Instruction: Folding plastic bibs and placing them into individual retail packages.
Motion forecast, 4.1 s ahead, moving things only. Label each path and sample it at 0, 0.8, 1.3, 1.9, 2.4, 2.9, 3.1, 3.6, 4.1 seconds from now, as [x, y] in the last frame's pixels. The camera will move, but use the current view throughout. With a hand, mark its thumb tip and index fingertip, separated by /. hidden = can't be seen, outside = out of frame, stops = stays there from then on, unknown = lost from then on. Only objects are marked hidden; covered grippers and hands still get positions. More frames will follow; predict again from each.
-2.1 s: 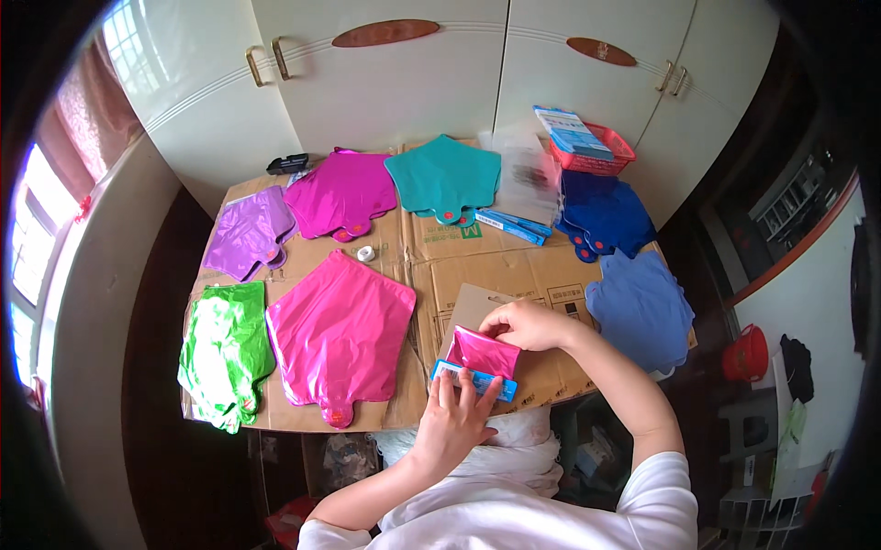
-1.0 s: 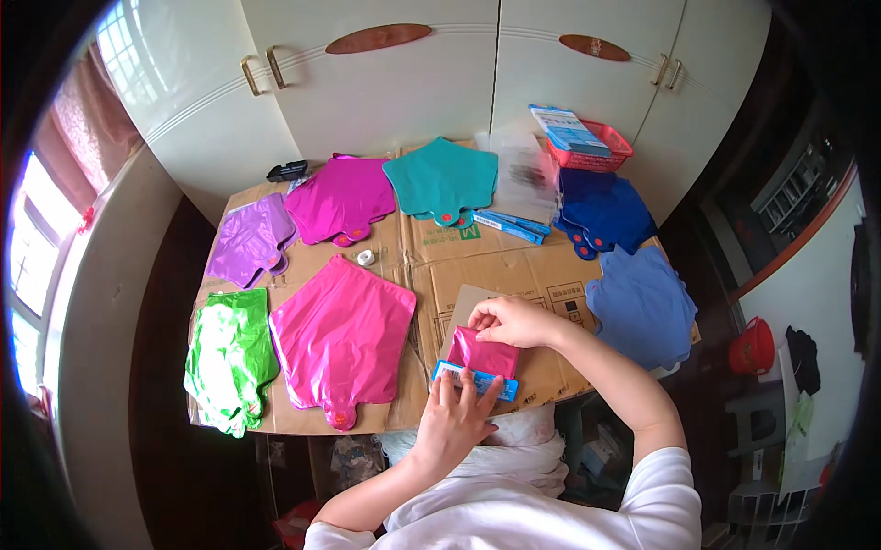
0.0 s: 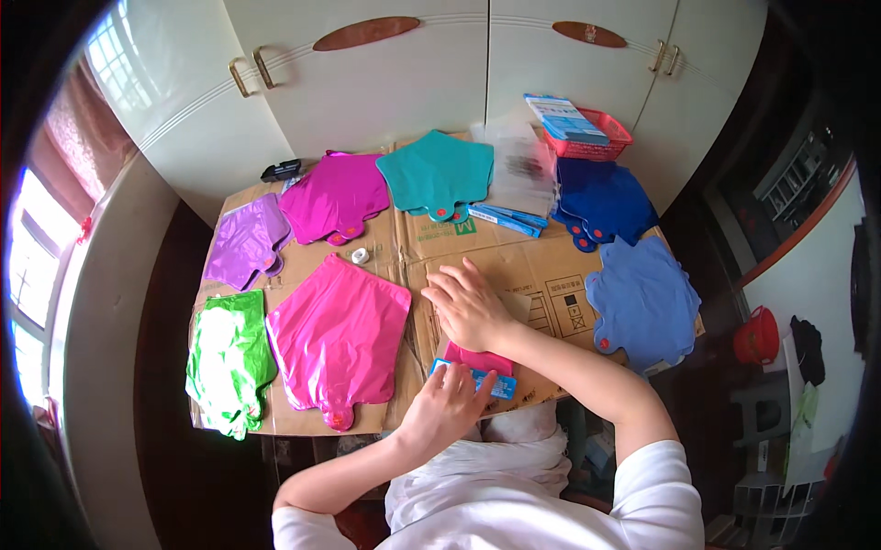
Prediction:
cardboard backing card with blue flap: [479, 344] [489, 331] [481, 333] [471, 318] [488, 336] [496, 351] [491, 348] [497, 332] [503, 325]
folded pink foil bib: [479, 357] [485, 348] [478, 347] [465, 332] [482, 351] [492, 364] [488, 359] [491, 344] [494, 336]
clear plastic packaging bag: hidden [526, 161] [518, 165] [564, 272] [547, 269] [526, 285] [518, 293] [513, 300] [517, 302]
left hand: [470, 399]/[490, 371] [471, 391]/[488, 367] [474, 394]/[487, 369] [462, 376]/[480, 348] [468, 392]/[489, 372] [477, 405]/[498, 388] [472, 402]/[492, 383] [486, 385]/[502, 365] [494, 373]/[502, 363]
right hand: [439, 312]/[430, 289] [529, 189]/[526, 175] [530, 175]/[526, 173] [560, 289]/[552, 275] [531, 290]/[533, 293] [516, 305]/[517, 306] [507, 317]/[507, 317] [504, 321]/[502, 320] [496, 308]/[499, 309]

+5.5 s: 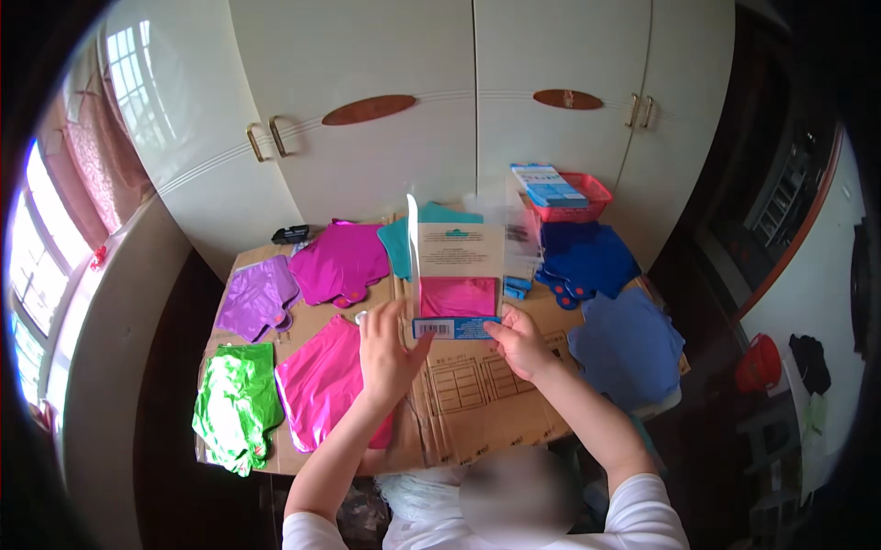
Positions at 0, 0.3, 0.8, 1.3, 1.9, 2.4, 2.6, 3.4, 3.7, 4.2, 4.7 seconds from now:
cardboard backing card with blue flap: [460, 279] [428, 286] [430, 297] [434, 292] [430, 293] [429, 292] [429, 292] [440, 298] [433, 292] stops
folded pink foil bib: [458, 297] [428, 303] [432, 314] [436, 311] [433, 312] [430, 310] [432, 310] [442, 315] [436, 311] stops
clear plastic packaging bag: [458, 252] [425, 256] [426, 270] [433, 269] [429, 274] [426, 273] [427, 274] [437, 282] stops
left hand: [417, 328]/[404, 294] [404, 325]/[408, 323] [407, 333]/[410, 333] [410, 335]/[411, 336] [410, 334]/[416, 332] [405, 333]/[413, 333] [407, 334]/[413, 335] [420, 341]/[425, 338] [414, 338]/[421, 337] stops
right hand: [483, 321]/[474, 311] [456, 322]/[444, 310] [457, 339]/[449, 330] [461, 330]/[457, 328] [462, 328]/[460, 328] [467, 326]/[470, 325] [468, 327]/[469, 324] [464, 322]/[462, 316] [475, 319]/[458, 318] [469, 325]/[455, 325] [464, 329]/[456, 327]

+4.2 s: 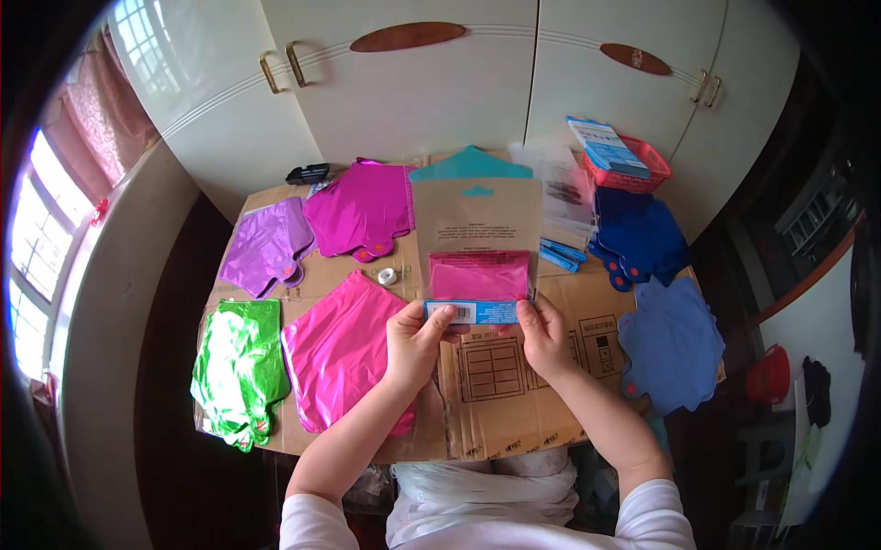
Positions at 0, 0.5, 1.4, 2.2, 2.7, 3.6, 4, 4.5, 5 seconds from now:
cardboard backing card with blue flap: [478, 253] [478, 251] [474, 249] [482, 276] [488, 284] [480, 286] [481, 289] [490, 308] [481, 289]
folded pink foil bib: [479, 276] [478, 275] [472, 271] [462, 290] [475, 298] [459, 295] [460, 298] [466, 314] [461, 299]
clear plastic packaging bag: [478, 242] [478, 243] [474, 244] [487, 275] [490, 284] [483, 286] [484, 289] [490, 308] [481, 289]
left hand: [448, 306]/[454, 306] [447, 307]/[452, 308] [458, 309]/[451, 296] [424, 302]/[424, 283] [437, 313]/[436, 304] unknown
right hand: [519, 302]/[500, 299] [513, 305]/[501, 301] [500, 313]/[499, 307] [542, 275]/[546, 260] [551, 273]/[555, 264] [552, 281]/[546, 283] [554, 288]/[553, 288] [565, 311]/[556, 292] [550, 288]/[546, 272]

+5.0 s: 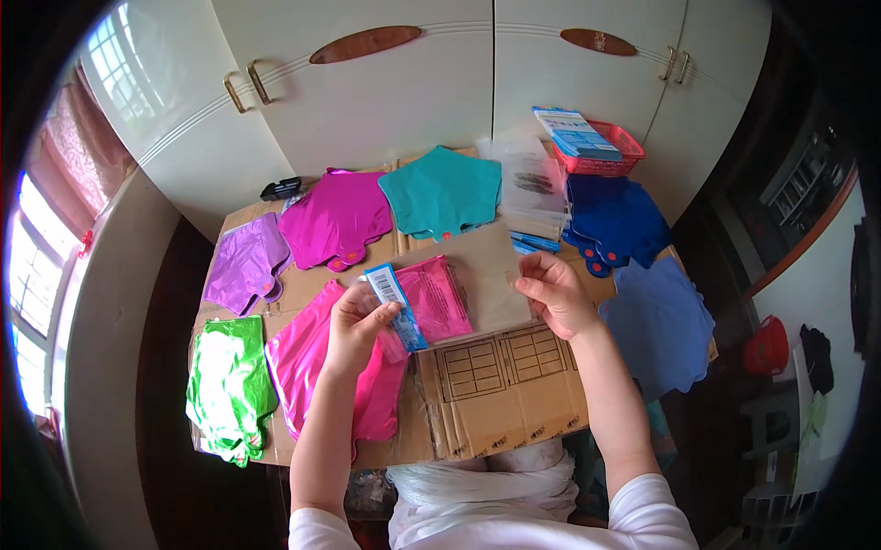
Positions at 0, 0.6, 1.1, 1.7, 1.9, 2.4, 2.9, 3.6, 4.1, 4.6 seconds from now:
cardboard backing card with blue flap: [452, 289] [461, 289] [482, 333] [475, 327] stops
folded pink foil bib: [432, 300] [447, 302] [476, 347] [475, 337] [473, 337] [467, 334] [480, 333] stops
clear plastic packaging bag: [452, 289] [461, 289] [482, 333] [475, 329] stops
thin clear straw: hidden hidden hidden hidden hidden hidden hidden [531, 216] [500, 415] [498, 403]
left hand: [394, 304]/[390, 289] [406, 311]/[401, 299] [418, 331]/[415, 297] [467, 381]/[463, 373] [468, 380]/[463, 378] [471, 380]/[467, 372] [477, 371]/[462, 345] [468, 373]/[465, 362] stops
right hand: [521, 281]/[517, 265] [518, 265]/[517, 271] [500, 287]/[497, 285] [502, 317]/[503, 312] [506, 330]/[506, 316] [497, 340]/[476, 319] [522, 267]/[508, 257] [556, 237]/[547, 232] [514, 464]/[508, 449] [508, 454]/[504, 434]

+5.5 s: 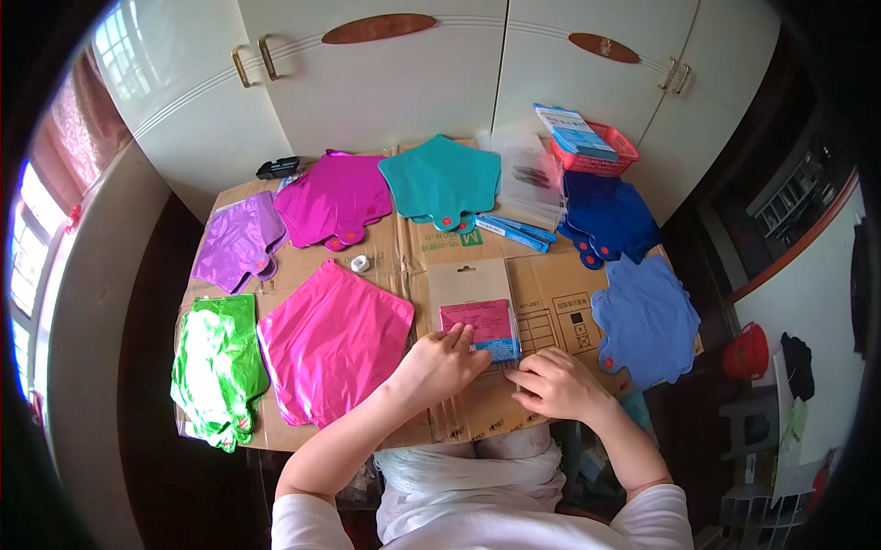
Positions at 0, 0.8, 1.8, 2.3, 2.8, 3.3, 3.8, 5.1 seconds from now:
cardboard backing card with blue flap: [474, 311] [474, 312] [472, 315] [470, 312] [468, 329] [466, 346] [466, 369] [470, 360]
folded pink foil bib: [476, 322] [476, 321] [476, 325] [466, 321] [467, 338] [467, 356] [472, 379] [477, 379]
clear plastic packaging bag: [474, 313] [474, 314] [472, 318] [471, 316] [469, 317] [466, 349] [466, 370] [470, 360]
thin clear straw: [513, 337] [509, 305] hidden hidden hidden hidden hidden hidden
left hand: [472, 362]/[468, 355] [470, 364]/[474, 349] [481, 366]/[472, 322] [492, 373]/[489, 357] [505, 376]/[498, 369] [409, 411]/[412, 408] [438, 443]/[441, 435] [453, 413]/[433, 407]
right hand: [520, 392]/[513, 374] [523, 359]/[519, 349] [495, 340]/[488, 312] [497, 335]/[481, 311] unknown

